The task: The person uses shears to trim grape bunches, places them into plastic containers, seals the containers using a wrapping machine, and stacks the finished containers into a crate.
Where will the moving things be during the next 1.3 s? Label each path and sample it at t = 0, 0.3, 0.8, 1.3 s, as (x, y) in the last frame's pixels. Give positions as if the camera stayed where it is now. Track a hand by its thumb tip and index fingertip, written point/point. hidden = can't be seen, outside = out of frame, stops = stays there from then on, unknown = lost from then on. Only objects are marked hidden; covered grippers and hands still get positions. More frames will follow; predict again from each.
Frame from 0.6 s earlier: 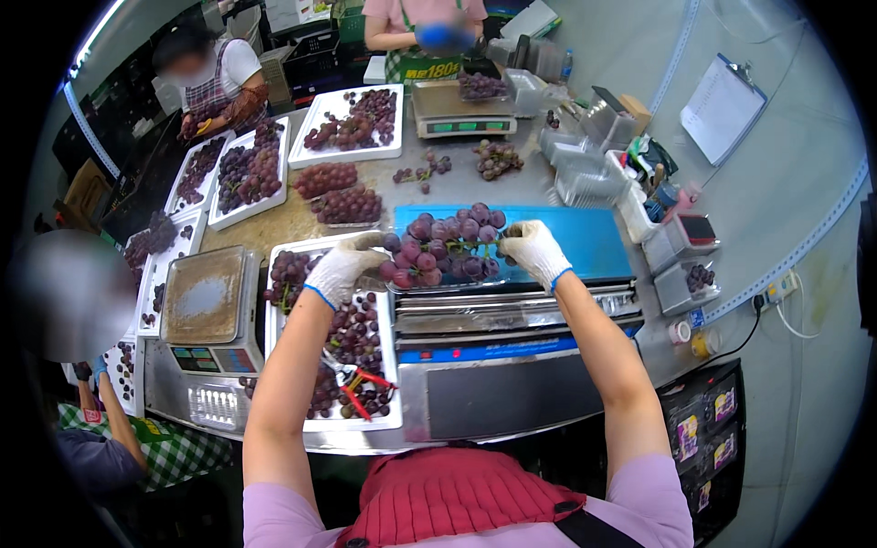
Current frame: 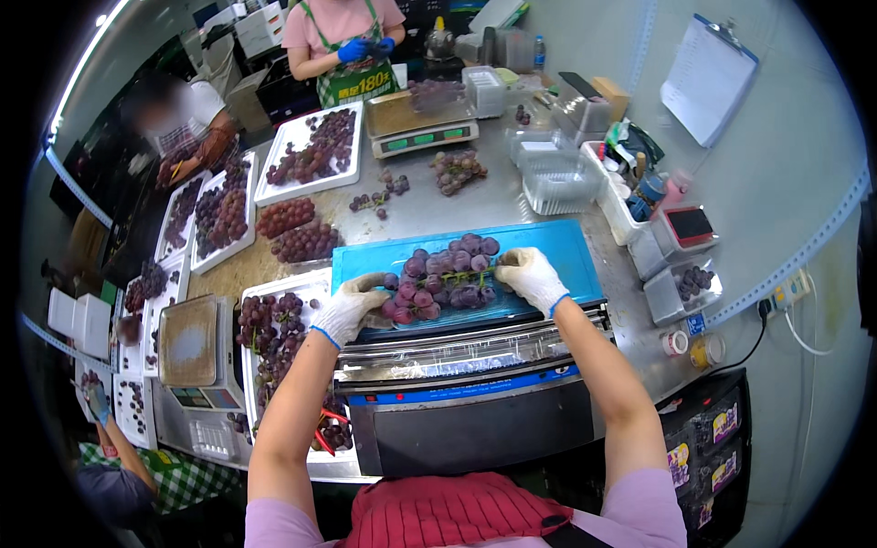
clear plastic container of purple grapes: (441, 281) (445, 284) (451, 284) (464, 285)
left hand: (388, 295)/(390, 278) (383, 310)/(387, 291) (405, 328)/(396, 295) (417, 331)/(402, 285)
right hand: (499, 271)/(500, 272) (512, 269)/(515, 260) (507, 279)/(508, 274) (521, 275)/(520, 277)

